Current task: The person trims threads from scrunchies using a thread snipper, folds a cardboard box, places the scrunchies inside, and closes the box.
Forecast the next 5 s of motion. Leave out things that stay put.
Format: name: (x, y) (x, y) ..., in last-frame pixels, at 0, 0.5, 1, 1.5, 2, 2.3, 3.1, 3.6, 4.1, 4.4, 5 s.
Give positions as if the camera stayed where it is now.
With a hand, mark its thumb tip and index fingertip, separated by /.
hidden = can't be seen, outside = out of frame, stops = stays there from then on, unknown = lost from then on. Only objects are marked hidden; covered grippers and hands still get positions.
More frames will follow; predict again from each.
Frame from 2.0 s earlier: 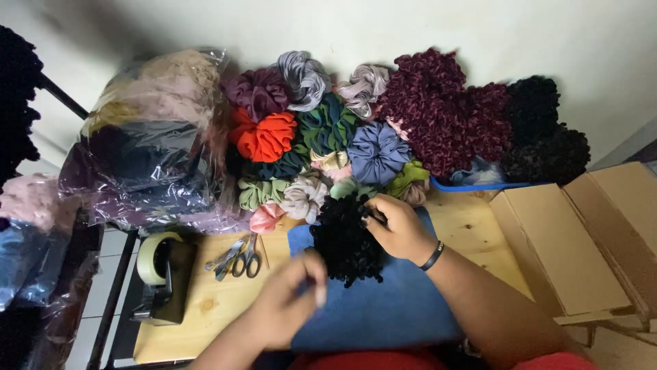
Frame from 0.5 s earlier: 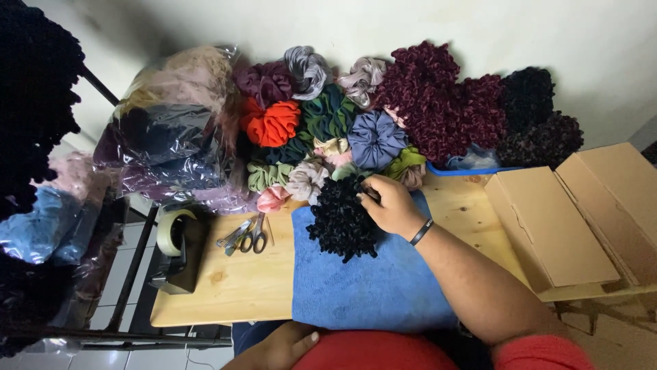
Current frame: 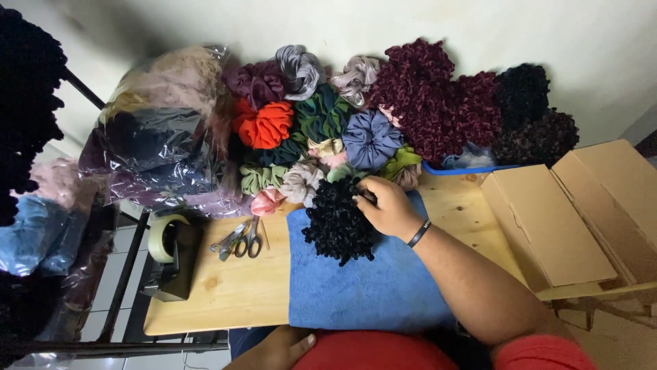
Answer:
thread snipper: (366, 194) (366, 196) (369, 199) (406, 175) (403, 177) (383, 185) (365, 203) stops
left hand: (314, 336)/(330, 323) (304, 351)/(293, 361) (352, 224)/(341, 198) (331, 204)/(341, 197) (323, 214)/(330, 204) (332, 216)/(341, 207) (308, 207)/(297, 187) (320, 202)/(310, 192) (312, 193)/(306, 185) (313, 197)/(304, 184) (308, 199)/(300, 188)
right hand: (355, 198)/(360, 199) (355, 199)/(357, 196) (359, 204)/(352, 192) (407, 175)/(401, 172) (400, 179)/(394, 175) (367, 200)/(364, 180) (352, 204)/(357, 209) stops

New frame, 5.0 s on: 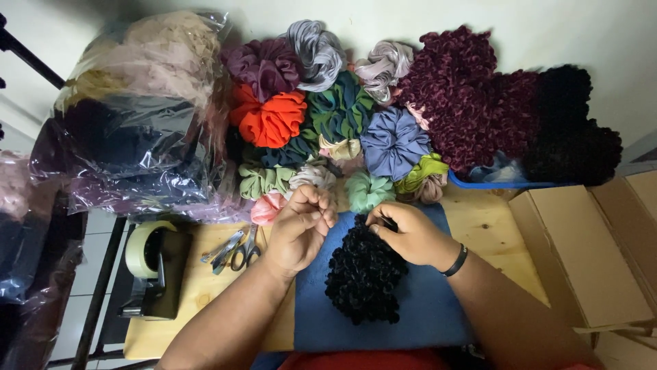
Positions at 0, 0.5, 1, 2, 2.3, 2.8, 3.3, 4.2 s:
black fuzzy scrunchie: (364, 272) (364, 272) (364, 272) (379, 251) (367, 237) stops
thread snipper: (388, 223) (400, 219) (412, 240) (412, 189) (408, 205) (415, 216) (441, 206) (440, 202)
left hand: (322, 217)/(313, 204) (345, 279)/(351, 272) (368, 284)/(381, 279) (362, 259)/(368, 227) (348, 236)/(356, 212) (355, 239)/(363, 220) (359, 238)/(365, 225) (353, 235)/(357, 220)
right hand: (372, 222)/(377, 230) (381, 216)/(379, 216) (388, 233)/(383, 222) (406, 190)/(400, 189) (425, 192)/(392, 182) (426, 201)/(392, 199) (442, 215)/(436, 220) (444, 207)/(430, 209)

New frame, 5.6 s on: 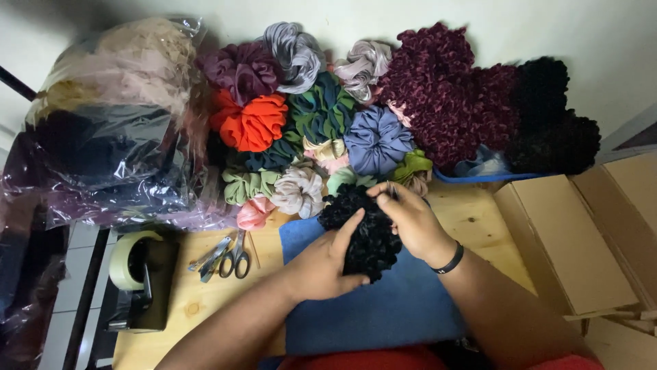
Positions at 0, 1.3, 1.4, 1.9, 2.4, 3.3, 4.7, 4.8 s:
black fuzzy scrunchie: (363, 231) (355, 234) (356, 241) (351, 236) (355, 230) (359, 234) stops
thread snipper: (393, 194) (390, 219) (391, 217) (395, 208) (394, 204) (391, 197) hidden hidden
left hand: (364, 281)/(362, 206) (345, 241)/(349, 221) (346, 251)/(349, 223) (342, 237)/(347, 224) (361, 265)/(355, 208) (350, 246)/(355, 208) (364, 261)/(370, 217) (361, 253)/(366, 215)
right hand: (381, 197)/(371, 192) (373, 227)/(357, 198) (363, 229)/(355, 205) (384, 228)/(378, 210) (372, 216)/(366, 196) (393, 197)/(369, 195) stops

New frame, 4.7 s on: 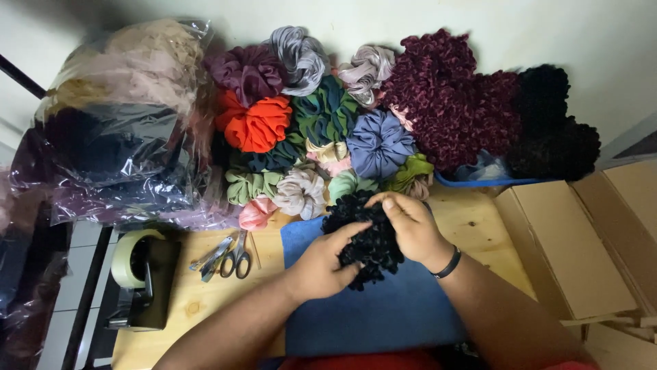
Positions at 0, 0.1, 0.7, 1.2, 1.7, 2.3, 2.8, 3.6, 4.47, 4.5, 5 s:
black fuzzy scrunchie: (363, 236) (362, 235) (360, 237) (368, 238) (358, 239) (363, 252) (368, 233) (355, 232) (356, 233) (356, 233) (361, 234)
left hand: (363, 263)/(370, 219) (360, 255)/(365, 217) (363, 260)/(360, 216) (366, 287)/(364, 232) (360, 276)/(351, 216) (359, 277)/(360, 222) (359, 260)/(360, 222) (364, 256)/(356, 205) (362, 262)/(363, 221) (360, 260)/(359, 219) (362, 270)/(354, 211)
right hand: (388, 194)/(367, 199) (388, 199)/(366, 194) (390, 199)/(367, 195) (388, 207)/(393, 213) (375, 215)/(375, 212) (377, 219)/(372, 222) (412, 188)/(396, 189) (370, 212)/(360, 194) (388, 195)/(371, 192) (390, 194)/(371, 187) (379, 199)/(366, 189)

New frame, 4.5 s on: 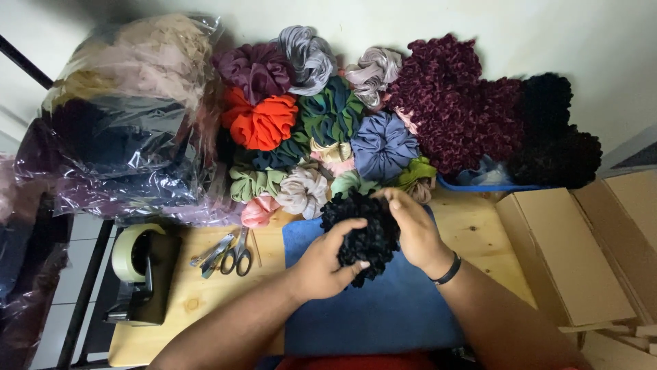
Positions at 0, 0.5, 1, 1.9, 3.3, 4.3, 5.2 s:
left hand: (364, 261)/(364, 221) (366, 271)/(360, 212) (355, 246)/(352, 212) (353, 252)/(347, 206) (353, 252)/(349, 221) (345, 255)/(345, 226) (349, 243)/(340, 214)
right hand: (396, 196)/(376, 188) (384, 200)/(372, 191) (375, 222)/(375, 226) (373, 236)/(358, 199) (372, 227)/(359, 206) (364, 228)/(355, 213) (390, 223)/(380, 190)

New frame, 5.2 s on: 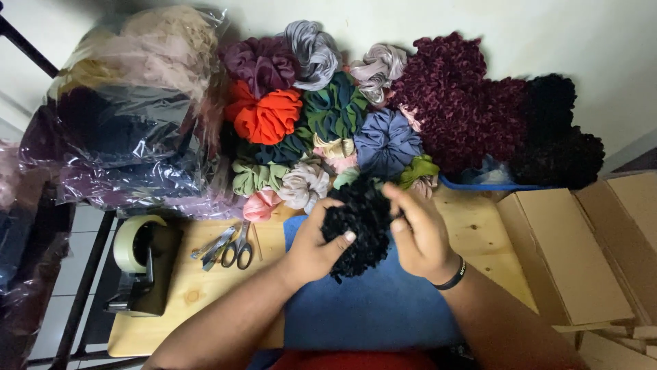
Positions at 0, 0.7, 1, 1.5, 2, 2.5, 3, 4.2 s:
black fuzzy scrunchie: (358, 226) (365, 227) (353, 231) (362, 225) (364, 236) (355, 245) (360, 249) (373, 237)
thread snipper: hidden hidden hidden (403, 204) hidden hidden hidden (394, 186)
left hand: (352, 237)/(343, 208) (363, 268)/(364, 225) (348, 231)/(348, 219) (359, 268)/(360, 212) (350, 257)/(356, 214) (350, 226)/(353, 212) (347, 250)/(349, 200) (352, 262)/(373, 209)
right hand: (394, 217)/(383, 184) (402, 192)/(383, 188) (363, 235)/(356, 201) (407, 186)/(381, 186) (376, 212)/(357, 204) (373, 229)/(352, 209) (370, 198)/(361, 190) (394, 196)/(377, 191)

